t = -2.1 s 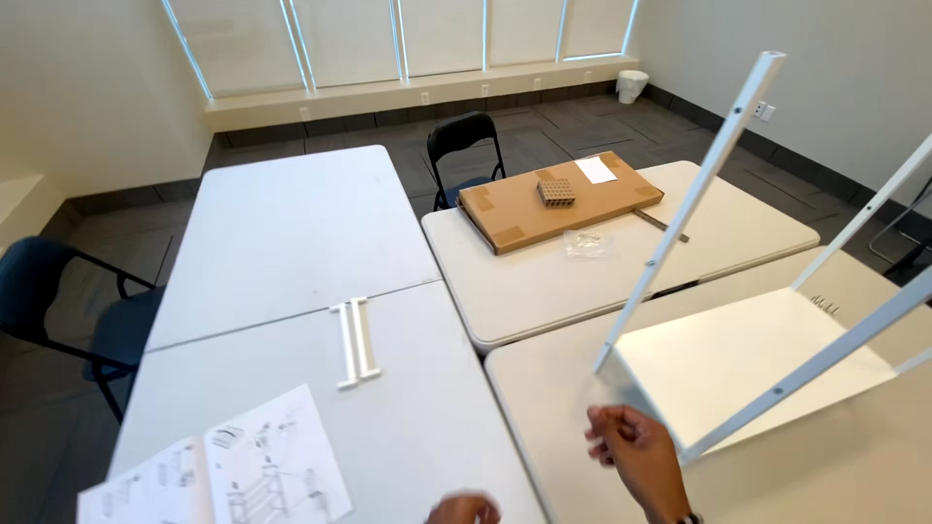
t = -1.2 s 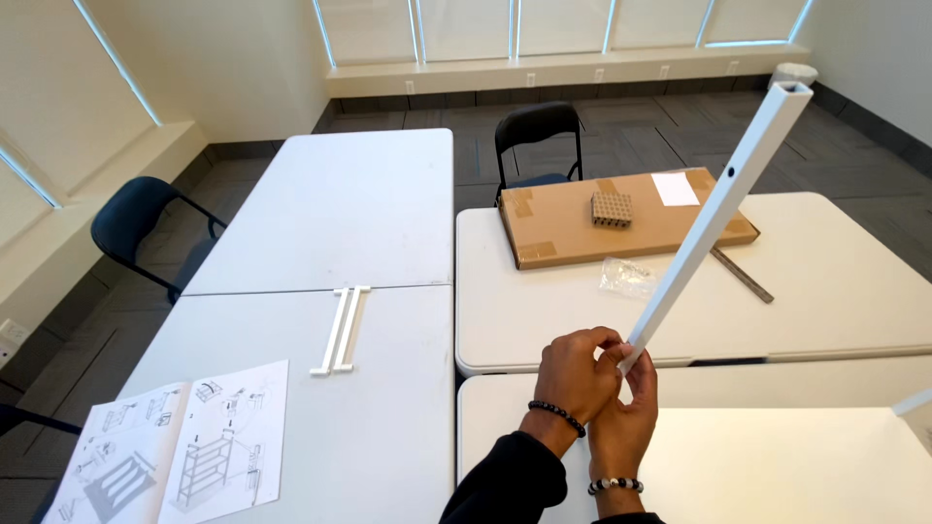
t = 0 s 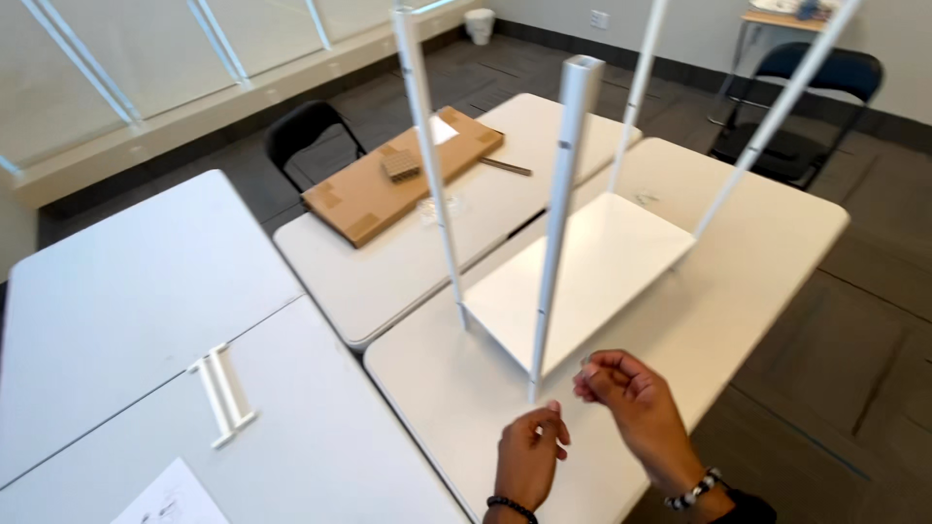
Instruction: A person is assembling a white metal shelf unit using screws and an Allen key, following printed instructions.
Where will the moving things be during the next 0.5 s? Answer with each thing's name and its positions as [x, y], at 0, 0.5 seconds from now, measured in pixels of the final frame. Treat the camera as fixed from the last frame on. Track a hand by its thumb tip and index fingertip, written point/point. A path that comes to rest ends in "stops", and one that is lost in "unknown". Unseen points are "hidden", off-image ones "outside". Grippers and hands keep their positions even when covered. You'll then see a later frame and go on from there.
silver Allen key: [585, 364] [784, 322]
left hand: [556, 407]/[565, 446] [684, 422]/[669, 435]
right hand: [590, 372]/[583, 364] [784, 326]/[770, 314]

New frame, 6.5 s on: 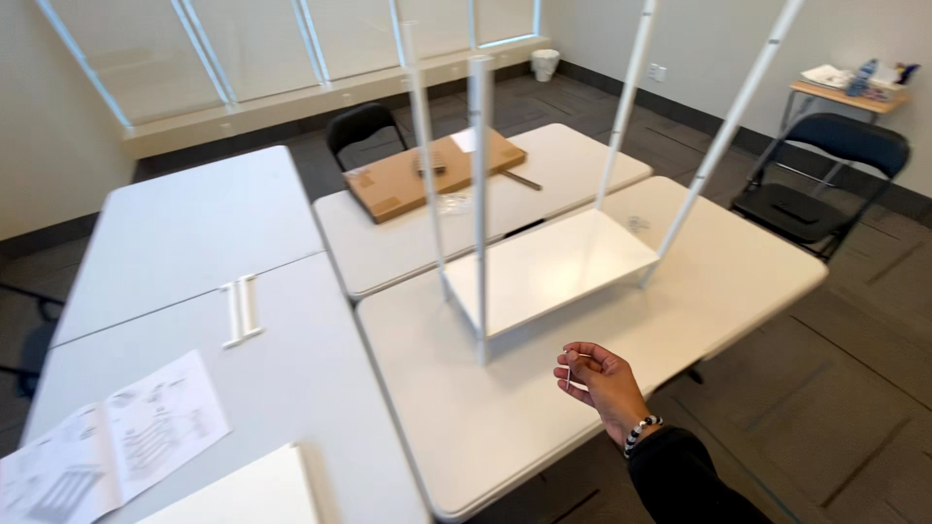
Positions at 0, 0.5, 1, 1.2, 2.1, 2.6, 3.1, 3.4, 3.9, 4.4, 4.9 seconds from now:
silver Allen key: [568, 370] [687, 318] [708, 264] [696, 266] [681, 263] [682, 259] [680, 262] [684, 258] [671, 261] [661, 267] [662, 266]
white metal shelf leg: [719, 143] [719, 143] [719, 143] [719, 143] [669, 137] [674, 139] [682, 144] [685, 145] [673, 145] [660, 148] [692, 161]
right hand: [568, 355]/[566, 353] [692, 307]/[691, 308] [710, 253]/[707, 256] [697, 255]/[693, 260] [671, 251]/[670, 258] [673, 250]/[670, 257] [671, 254]/[669, 260] [674, 250]/[673, 256] [675, 263]/[667, 265] [672, 272]/[670, 270] [664, 267]/[663, 266]

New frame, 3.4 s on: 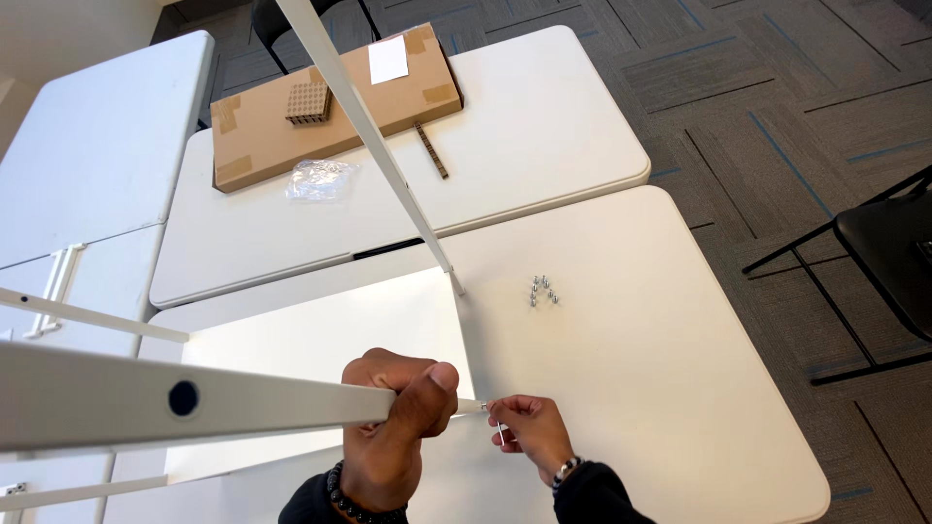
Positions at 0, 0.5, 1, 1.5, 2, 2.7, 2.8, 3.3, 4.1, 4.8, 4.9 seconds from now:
silver Allen key: [499, 426] [495, 411] [489, 405] [492, 403] [492, 389] [491, 405] [502, 421] [502, 420] [491, 412] [488, 384] [486, 408]
white metal shelf leg: [262, 403] [279, 369] [299, 339] [310, 419] [303, 417] [286, 369] [282, 366] [281, 378] [317, 379] [286, 370] [284, 370]
left hand: [447, 364]/[401, 425] [451, 357]/[410, 421] [455, 339]/[427, 395] [462, 362]/[406, 419] [466, 367]/[421, 434] [455, 357]/[413, 418] [448, 354]/[408, 414] [446, 363]/[398, 416] [471, 362]/[420, 422] [456, 356]/[412, 417] [453, 354]/[408, 416]
right hand: [491, 405]/[487, 413] [490, 424]/[491, 412] [506, 418]/[496, 418] [495, 406]/[495, 403] [507, 353]/[489, 383] [542, 354]/[486, 400] [537, 360]/[495, 419] [530, 369]/[488, 420] [541, 365]/[486, 372] [531, 368]/[480, 384] [533, 366]/[477, 396]

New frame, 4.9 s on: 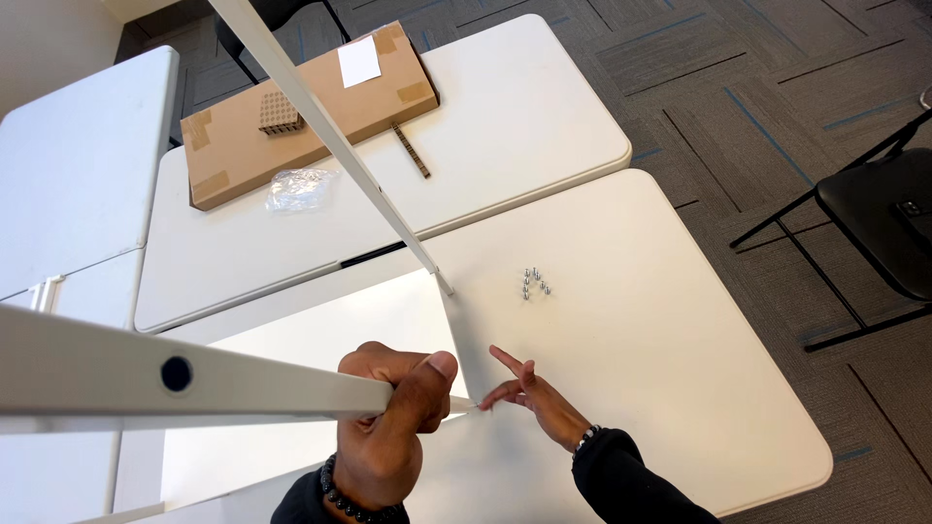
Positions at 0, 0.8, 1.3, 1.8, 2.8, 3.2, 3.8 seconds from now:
silver Allen key: [485, 406] [485, 381] [510, 370] [512, 379] [508, 373] stops
white metal shelf leg: [269, 390] [257, 399] [249, 402] [246, 389] [244, 388] [251, 419] [311, 418]
small silver screw: [478, 406] [473, 404] [466, 404] [466, 404] [487, 378] [530, 342] [542, 283]
left hand: [443, 357]/[403, 425] [435, 361]/[389, 427] [426, 362]/[383, 430] [422, 356]/[384, 423] [424, 348]/[384, 417] [422, 354]/[379, 419] [418, 361]/[369, 423]
right hand: [529, 359]/[475, 394] [486, 395]/[483, 397] [515, 385]/[514, 382] [523, 388]/[523, 386] [501, 380]/[489, 386] [543, 357]/[536, 351] [552, 297]/[553, 296]

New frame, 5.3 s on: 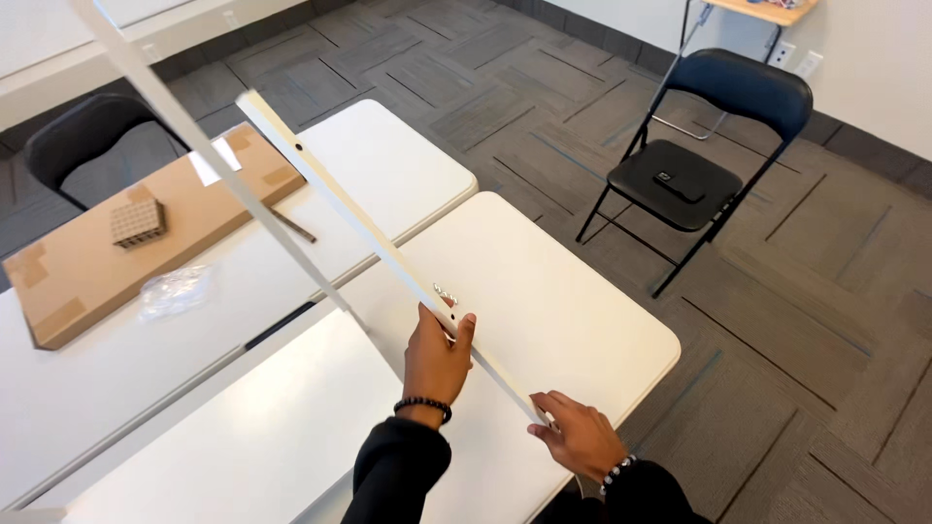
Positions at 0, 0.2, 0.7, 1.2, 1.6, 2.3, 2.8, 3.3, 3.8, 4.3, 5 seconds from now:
silver Allen key: [439, 379] [439, 379] [439, 379] [439, 379] [441, 383] [443, 390] [435, 348] [421, 336] [392, 338] [394, 347] [393, 351]
white metal shelf leg: [415, 284] [444, 260] [506, 246] [508, 239] [528, 257] stops
left hand: [468, 312]/[454, 309] [491, 298]/[465, 285] [519, 301]/[517, 297] [505, 334]/[505, 332] [442, 398]/[446, 391] [456, 415]/[462, 408] [417, 357]/[420, 359] [335, 294]/[334, 294] [371, 343]/[374, 344] [361, 345]/[371, 335] [362, 349]/[371, 346]
right hand: [528, 422]/[532, 402] [554, 391]/[554, 371] [579, 326]/[584, 320] [583, 313]/[588, 301] [529, 321]/[531, 322] [480, 382]/[469, 389] [444, 353]/[439, 356] [428, 343]/[425, 349] [394, 342]/[393, 352] [386, 340]/[385, 352] [383, 344]/[387, 354]

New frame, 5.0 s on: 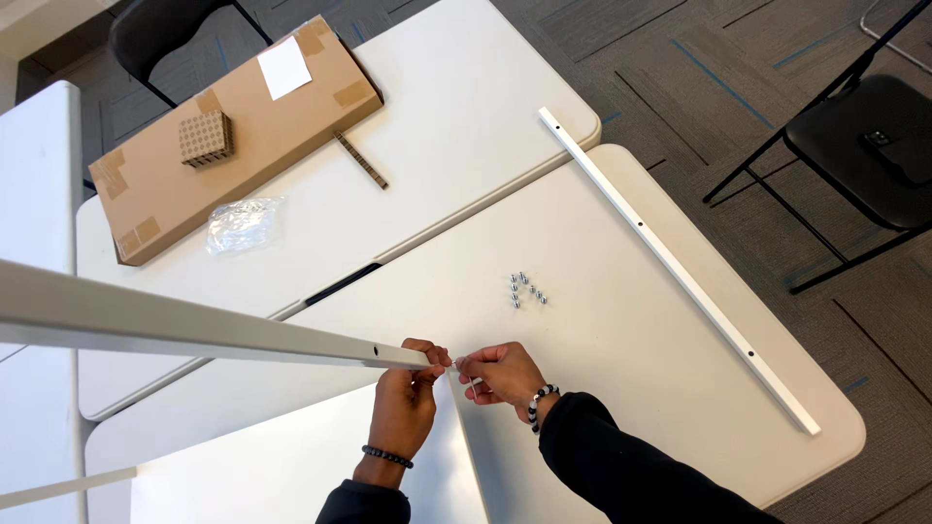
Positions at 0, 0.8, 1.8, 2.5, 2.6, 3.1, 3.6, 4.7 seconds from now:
silver Allen key: [467, 378] [459, 376] [453, 365] [448, 362] [446, 362] [452, 362] [445, 353] [441, 344]
left hand: [429, 369]/[440, 372] [417, 360]/[440, 362] [415, 349]/[429, 362] [409, 344]/[424, 357] [408, 345]/[424, 358] [412, 357]/[428, 341] [414, 349]/[413, 377] [423, 364]/[422, 351]
right hand: [456, 360]/[459, 371] [468, 382]/[456, 381] [461, 381]/[460, 379] [469, 372]/[453, 370] [465, 370]/[452, 367] [469, 346]/[467, 373] [452, 343]/[451, 354] [442, 351]/[435, 348]

